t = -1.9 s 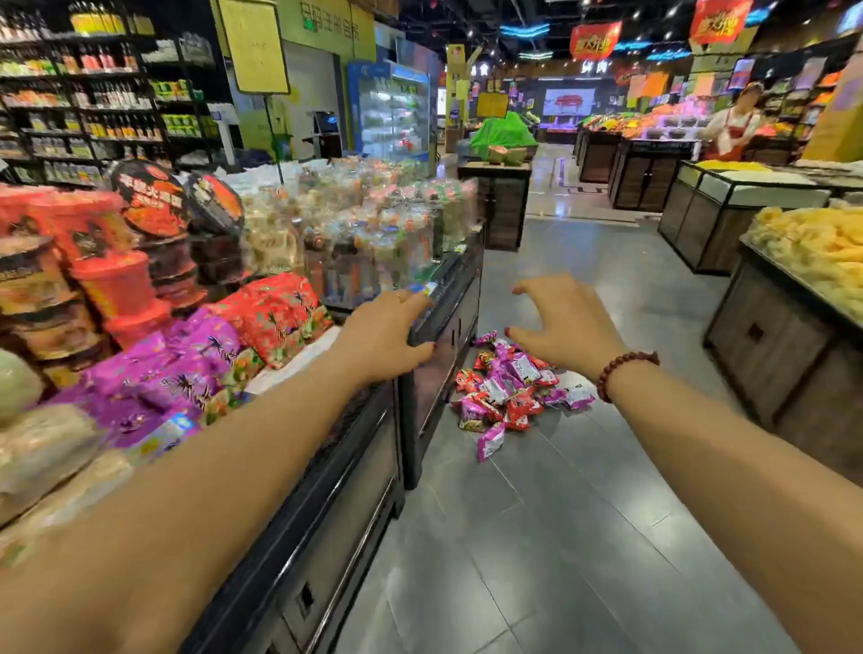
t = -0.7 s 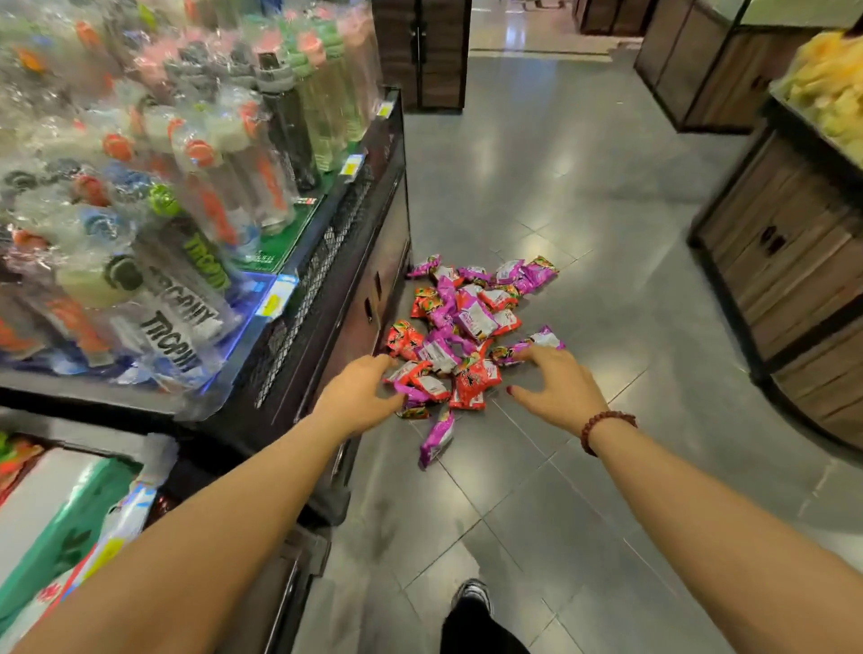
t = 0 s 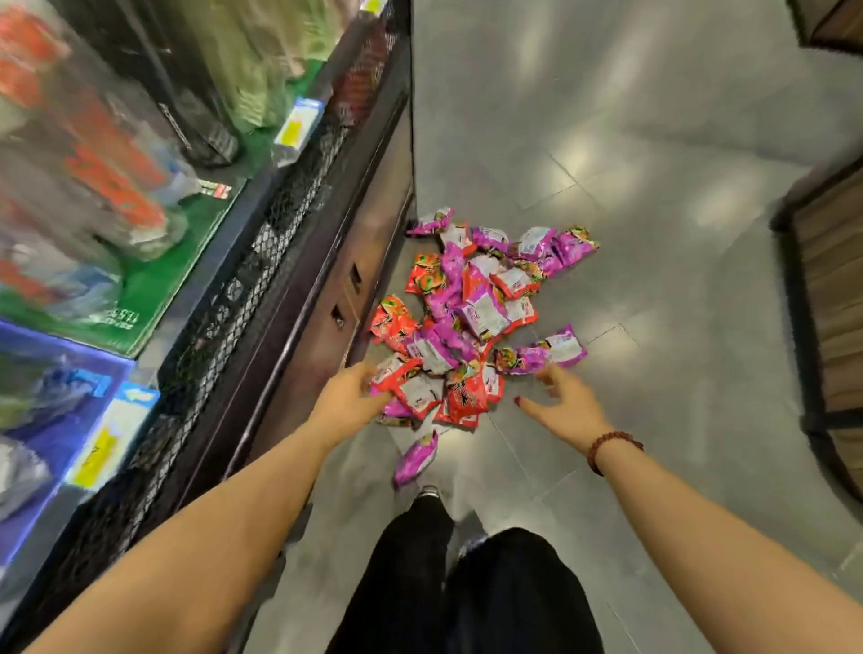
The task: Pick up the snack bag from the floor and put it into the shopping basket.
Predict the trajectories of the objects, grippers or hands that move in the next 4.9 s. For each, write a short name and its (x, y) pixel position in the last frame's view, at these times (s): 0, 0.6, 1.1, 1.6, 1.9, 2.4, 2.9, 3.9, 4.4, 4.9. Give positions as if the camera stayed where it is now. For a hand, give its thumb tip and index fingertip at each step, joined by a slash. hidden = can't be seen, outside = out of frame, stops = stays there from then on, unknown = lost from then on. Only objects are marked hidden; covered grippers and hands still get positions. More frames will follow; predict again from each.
red noodle snack bag: (467, 387) (467, 387) (463, 394) (463, 395) (466, 387) (445, 395) (412, 537) outside hidden hidden
red noodle snack bag: (419, 394) (419, 394) (414, 395) (415, 399) (406, 408) (354, 463) outside hidden hidden hidden
left hand: (391, 398)/(382, 383) (411, 386)/(398, 390) (410, 390)/(388, 390) (410, 394)/(405, 390) (403, 407)/(395, 400) (351, 479)/(320, 466) outside unknown
right hand: (514, 400)/(528, 378) (477, 377)/(487, 369) (454, 387)/(474, 387) (460, 393)/(465, 387) (463, 381)/(468, 374) (453, 389)/(448, 376) (439, 555)/(418, 547) unknown

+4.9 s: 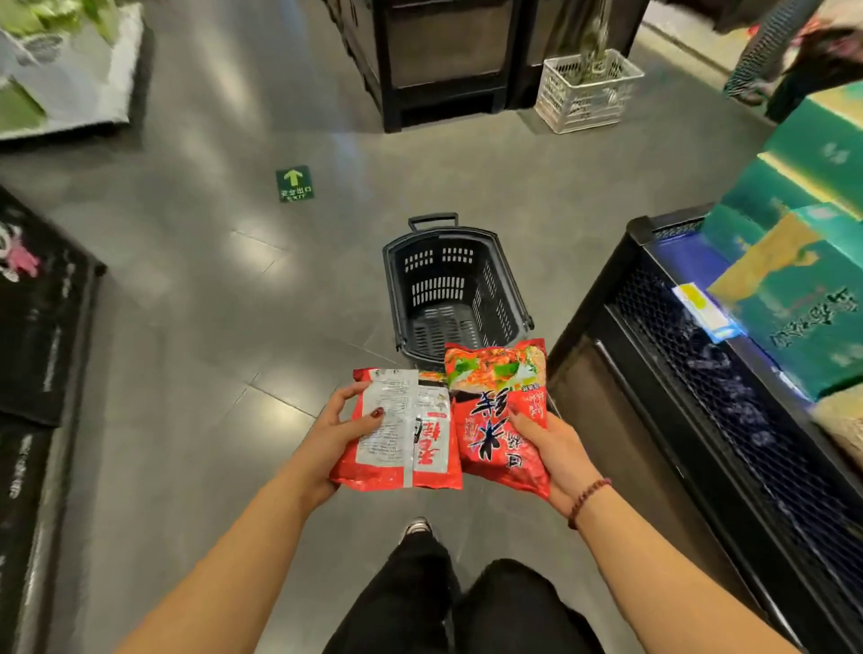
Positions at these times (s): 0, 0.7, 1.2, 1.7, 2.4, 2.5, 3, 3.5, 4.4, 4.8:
red noodle snack bag: (499, 413) (498, 303) (476, 303) (455, 303) (436, 297) (436, 297) (436, 297) (436, 297) hidden hidden
red noodle snack bag: (401, 429) (432, 324) (422, 313) (416, 310) (452, 307) (456, 309) (456, 310) (456, 310) (456, 310) hidden
left hand: (385, 423)/(378, 392) (429, 289)/(404, 276) (419, 281)/(402, 269) (411, 281)/(400, 267) (437, 281)/(432, 271) (431, 281)/(428, 271) (429, 283)/(431, 276) (442, 259)/(457, 243) (574, 553)/(636, 566) outside
right hand: (504, 418)/(500, 413) (504, 277)/(510, 277) (476, 285)/(479, 286) (459, 290)/(457, 288) (454, 291)/(457, 291) (457, 291)/(461, 290) (461, 289)/(467, 282) (471, 266)/(495, 253) outside outside

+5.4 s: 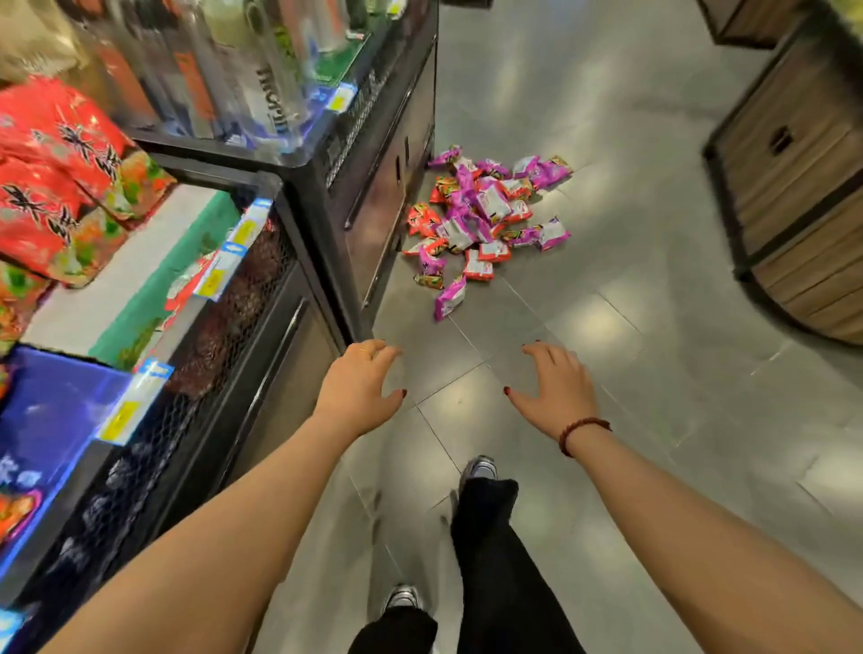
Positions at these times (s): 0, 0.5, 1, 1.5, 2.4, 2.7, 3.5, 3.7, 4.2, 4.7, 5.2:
purple noodle snack bag: (430, 267) (430, 267) (430, 267) (430, 267) (431, 266) (431, 264) (446, 152) (453, 146) (522, 181) (626, 320) (677, 490)
purple noodle snack bag: hidden (477, 230) (477, 230) (477, 230) (470, 224) (470, 221) (461, 140) (454, 120) (473, 143) (541, 258) (561, 439)
left hand: (403, 392)/(398, 349) (466, 232)/(459, 208) (451, 150)/(443, 136) (448, 139)/(430, 153) (433, 260)/(416, 270) (433, 263)/(417, 267) (450, 159)/(439, 155) (461, 142)/(438, 160) (527, 183)/(513, 188) (629, 317)/(623, 334) (669, 480)/(681, 504)
right hand: (507, 387)/(523, 348) (542, 220)/(553, 199) (515, 148)/(526, 136) (498, 146)/(502, 141) (469, 231)/(474, 224) (475, 227)/(474, 220) (468, 143)/(464, 149) (460, 130)/(450, 133) (476, 155)/(460, 169) (535, 278)/(519, 290) (543, 448)/(523, 468)

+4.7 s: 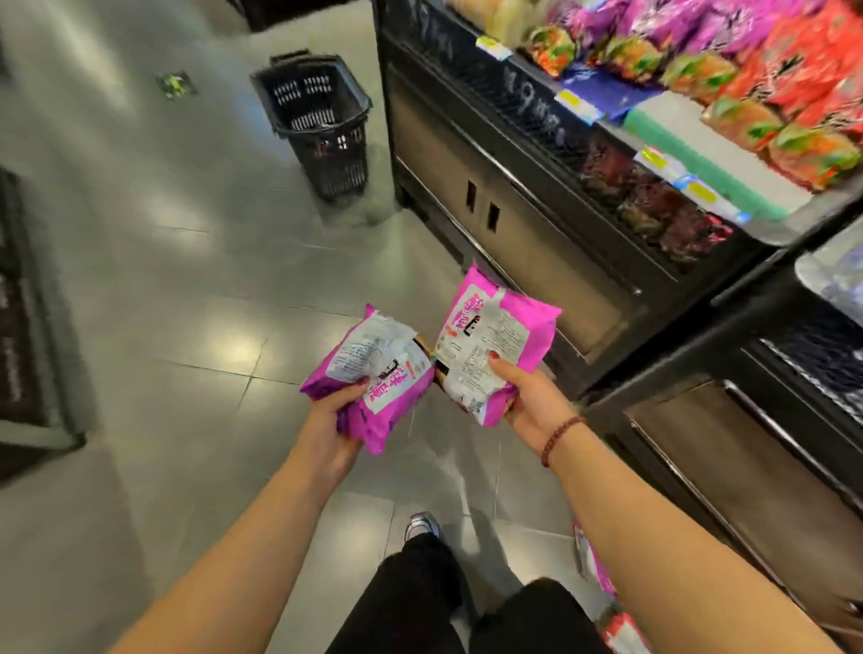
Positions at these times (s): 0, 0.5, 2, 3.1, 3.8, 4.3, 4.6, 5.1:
purple noodle snack bag: (374, 375) (287, 284) (223, 65) (280, 106) (301, 125) (319, 152) (308, 146) (307, 156)
purple noodle snack bag: (492, 344) (384, 235) (290, 54) (340, 127) (332, 163) stops
left hand: (373, 389)/(367, 363) (278, 279)/(265, 263) (196, 14)/(202, 23) (265, 61)/(265, 66) (279, 74)/(277, 73) (264, 87)/(257, 77) (262, 85)/(258, 78) (277, 25)/(291, 19)
right hand: (484, 363)/(485, 345) (368, 242)/(371, 233) (266, 25)/(269, 28) (321, 86)/(321, 86) (299, 83)/(300, 91) (301, 114)/(309, 127) (293, 108)/(297, 112) (300, 26)/(315, 23)

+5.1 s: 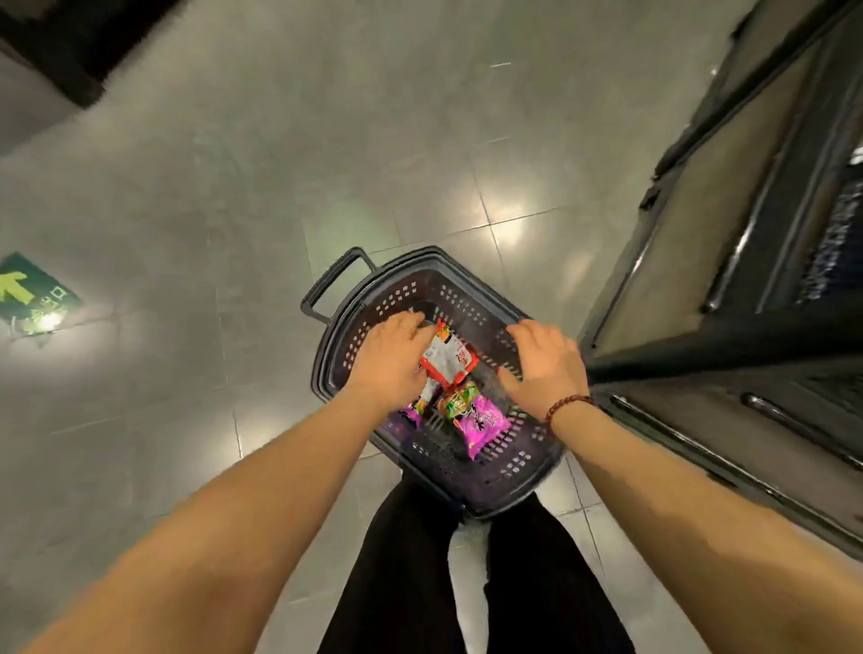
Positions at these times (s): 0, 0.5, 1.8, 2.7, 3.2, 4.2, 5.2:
left hand: (425, 367)/(431, 323) (781, 517)/(838, 464) outside outside outside outside outside
right hand: (501, 367)/(511, 327) (852, 580)/outside outside outside outside outside outside

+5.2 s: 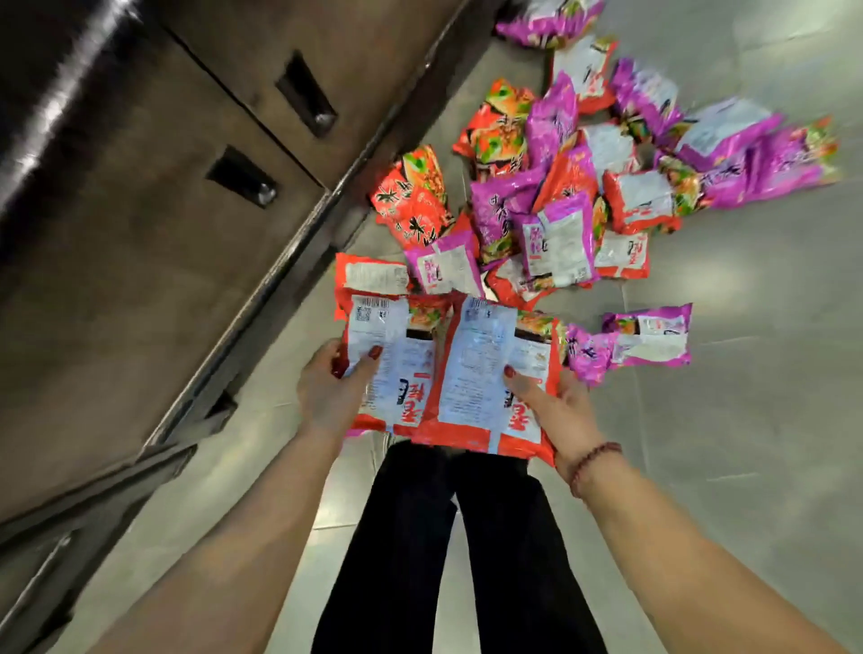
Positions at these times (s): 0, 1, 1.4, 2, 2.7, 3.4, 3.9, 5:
red noodle snack bag: (391, 364) hidden hidden outside outside outside outside outside
red noodle snack bag: (494, 378) hidden hidden hidden hidden outside outside outside

